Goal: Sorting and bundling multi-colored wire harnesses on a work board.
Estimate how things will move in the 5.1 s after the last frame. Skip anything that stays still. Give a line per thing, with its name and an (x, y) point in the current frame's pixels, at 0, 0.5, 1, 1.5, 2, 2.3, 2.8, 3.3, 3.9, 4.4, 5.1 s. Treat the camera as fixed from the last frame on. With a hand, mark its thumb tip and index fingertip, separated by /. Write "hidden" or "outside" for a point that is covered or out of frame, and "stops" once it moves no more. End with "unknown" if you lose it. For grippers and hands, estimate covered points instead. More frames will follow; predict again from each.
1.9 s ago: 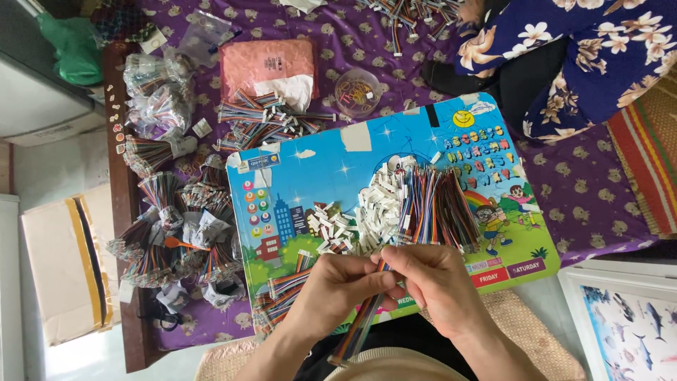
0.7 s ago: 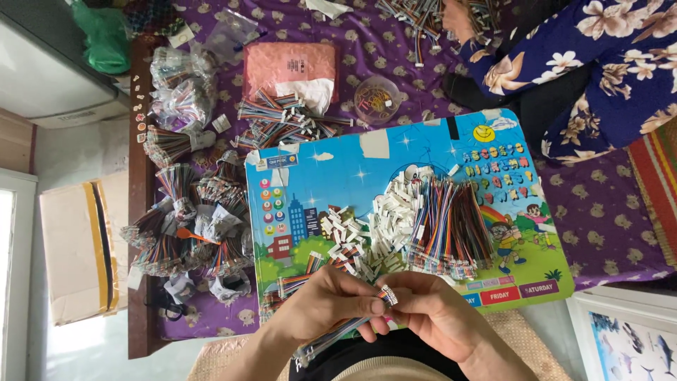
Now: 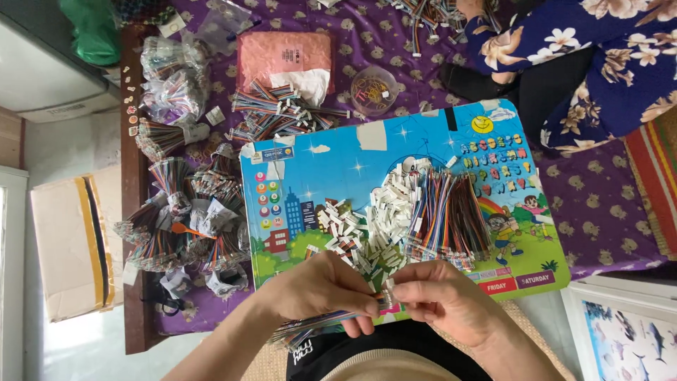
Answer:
multi-colored ribbon cable: (330, 316) (330, 315) (328, 314) (326, 315) (324, 314) (326, 313) (328, 308) (334, 289) (312, 281) hidden hidden
multi-colored ribbon cable: hidden hidden hidden hidden hidden hidden hidden hidden hidden (433, 226) (372, 245)
small white plastic connector: (389, 292) (391, 297) (390, 298) (388, 297) (388, 294) (385, 291) (382, 289) (384, 271) (349, 260) hidden hidden
left hand: (376, 311)/(376, 319) (376, 310)/(379, 317) (375, 310)/(374, 317) (376, 309)/(372, 316) (378, 306)/(366, 317) (379, 299)/(371, 312) (370, 297)/(362, 319) (371, 280)/(356, 295) (338, 260)/(318, 283) (387, 261)/(391, 260) (357, 195)/(370, 190)
right hand: (396, 292)/(390, 289) (399, 296)/(386, 291) (399, 297)/(386, 291) (394, 299)/(383, 292) (389, 295)/(382, 290) (383, 295)/(381, 290) (377, 293)/(378, 296) (385, 279)/(382, 270) (422, 255)/(421, 256) (438, 251)/(448, 262) (385, 308)/(425, 328)

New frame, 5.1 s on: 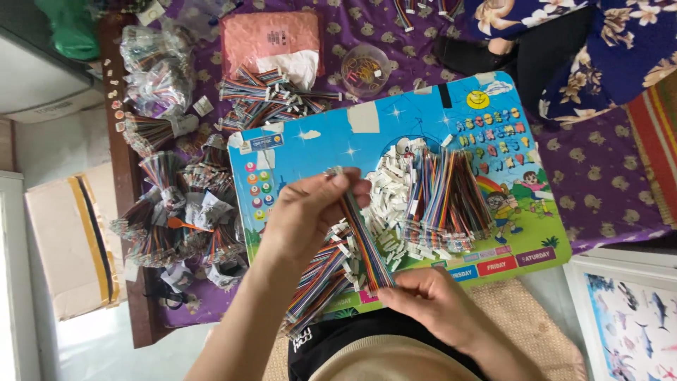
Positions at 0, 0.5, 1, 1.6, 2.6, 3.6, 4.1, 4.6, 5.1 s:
multi-colored ribbon cable: (362, 232) (374, 286) (370, 280) (354, 290) (342, 302) (334, 297) stops
small white plastic connector: hidden hidden (407, 243) (398, 245) (402, 274) (403, 279) stops
left hand: (343, 181)/(357, 175) (405, 258)/(410, 260) (398, 249)/(402, 250) (391, 261)/(396, 272) (388, 290)/(385, 299) (386, 289)/(380, 299) (389, 288)/(386, 297) (390, 290)/(387, 299) (391, 294)/(382, 305)
right hand: (379, 294)/(420, 313) (406, 227)/(388, 228) (415, 224)/(397, 240) (405, 256)/(391, 236) (412, 273)/(402, 266) (411, 281)/(399, 274) (414, 278)/(402, 270) (413, 280)/(401, 273) (412, 280)/(400, 277)

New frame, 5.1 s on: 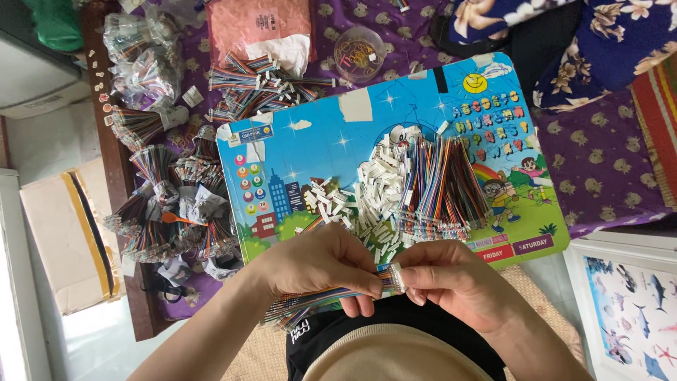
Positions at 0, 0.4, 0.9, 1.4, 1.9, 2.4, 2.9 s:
multi-colored ribbon cable: (326, 294) (324, 293) (325, 291) (328, 291) (331, 291) (333, 282) (337, 274)
small white plastic connector: (398, 277) (396, 274) (395, 272) (395, 270) (390, 265) (390, 258) (388, 253)
left hand: (383, 291)/(374, 302) (382, 285)/(371, 297) (381, 285)/(375, 293) (384, 281)/(380, 291) (381, 278)/(378, 293) (380, 266)/(366, 291) (377, 260)/(366, 276)
right hand: (405, 275)/(394, 272) (402, 274)/(394, 270) (396, 276)/(391, 269) (395, 274)/(394, 270) (390, 273)/(387, 268) (388, 267)/(387, 261) (392, 261)/(386, 250)

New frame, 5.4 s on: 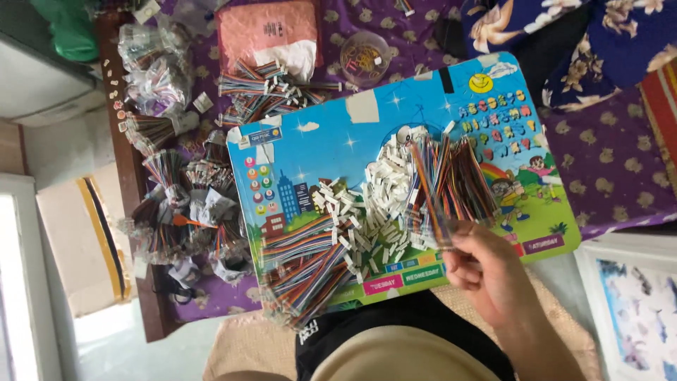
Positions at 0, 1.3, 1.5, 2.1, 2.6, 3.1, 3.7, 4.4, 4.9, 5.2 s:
multi-colored ribbon cable: (429, 195) (377, 225) (381, 266) (394, 280) (385, 282) (367, 272) (351, 288) (345, 282) stops
small white plastic connector: hidden hidden hidden hidden hidden (407, 242) (411, 257) (412, 260) (410, 265) (410, 266)
right hand: (455, 237)/(447, 231) (407, 279)/(422, 294) (422, 261)/(417, 280) (425, 226)/(428, 252) (413, 228)/(407, 235) (417, 245)/(410, 218) (417, 263)/(407, 257) (420, 261)/(407, 257) (414, 269)/(405, 262) (417, 269)/(408, 261)

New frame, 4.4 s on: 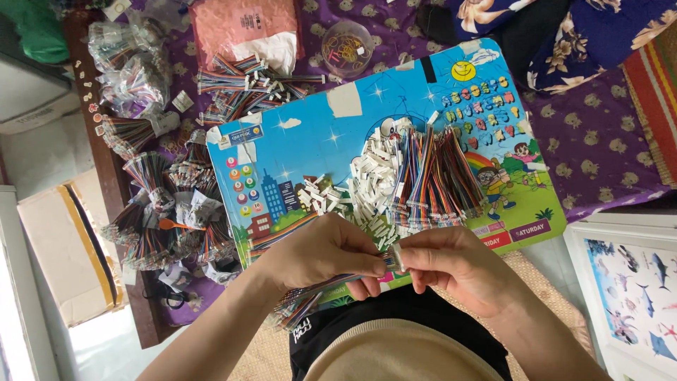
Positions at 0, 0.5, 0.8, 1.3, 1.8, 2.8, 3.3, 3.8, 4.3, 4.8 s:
multi-colored ribbon cable: (330, 284) (330, 282) (328, 282) (326, 280) (330, 282) (332, 274) (291, 258) hidden hidden hidden
bunch of wire harnesses with white connectors: (296, 235) (296, 235) (296, 235) (296, 235) (296, 235) (296, 235) (296, 235) (293, 247) (276, 227) (273, 257)
left hand: (386, 269)/(380, 282) (383, 273)/(379, 284) (385, 274)/(382, 284) (382, 269)/(377, 282) (386, 269)/(379, 282) (376, 263)/(363, 287) (318, 250)/(315, 254) (308, 281)/(294, 219) (285, 261)/(275, 252) (287, 282)/(277, 259)
right hand: (405, 257)/(393, 253) (400, 266)/(391, 259) (402, 265)/(394, 258) (399, 266)/(393, 258) (398, 265)/(394, 259) (385, 264)/(385, 258) (367, 249)/(364, 249) (363, 256)/(359, 222) (349, 290)/(340, 230) (320, 266)/(306, 219)

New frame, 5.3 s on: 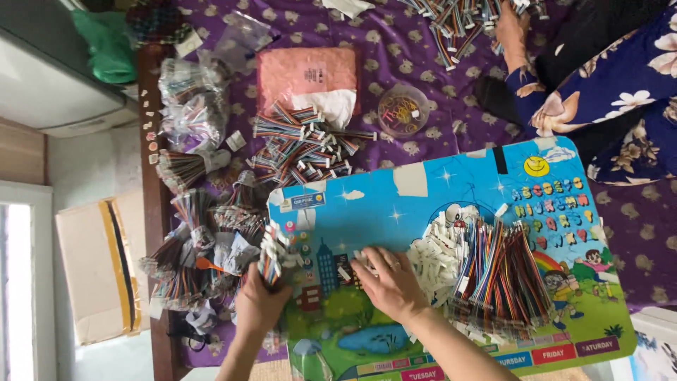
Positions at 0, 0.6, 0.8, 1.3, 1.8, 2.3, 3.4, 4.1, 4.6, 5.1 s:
bunch of wire harnesses with white connectors: (269, 277) (309, 121) (335, 118) (342, 114) stops
multi-colored ribbon cable: hidden hidden hidden hidden hidden (480, 261) (430, 261) (412, 338) (407, 336) (394, 332)
handful of white plastic connectors: hidden hidden hidden (445, 238) (528, 268) (512, 314) hidden (471, 316) (466, 317) (460, 318)
left hand: (287, 289)/(267, 279) (305, 140)/(312, 107) (336, 154)/(337, 113) (416, 321)/(421, 243) (475, 302)/(459, 288) (456, 273)/(453, 287) (440, 309)/(448, 307) (464, 304)/(447, 322) (454, 307)/(445, 327) (442, 304)/(439, 316)
right hand: (364, 277)/(355, 262) (364, 260)/(371, 256) (365, 256)/(368, 250) (452, 205)/(444, 218) (539, 244)/(526, 231) (502, 276)/(500, 287) (419, 334)/(413, 332) (451, 276)/(447, 301) (445, 281)/(438, 299) (443, 283)/(431, 300)

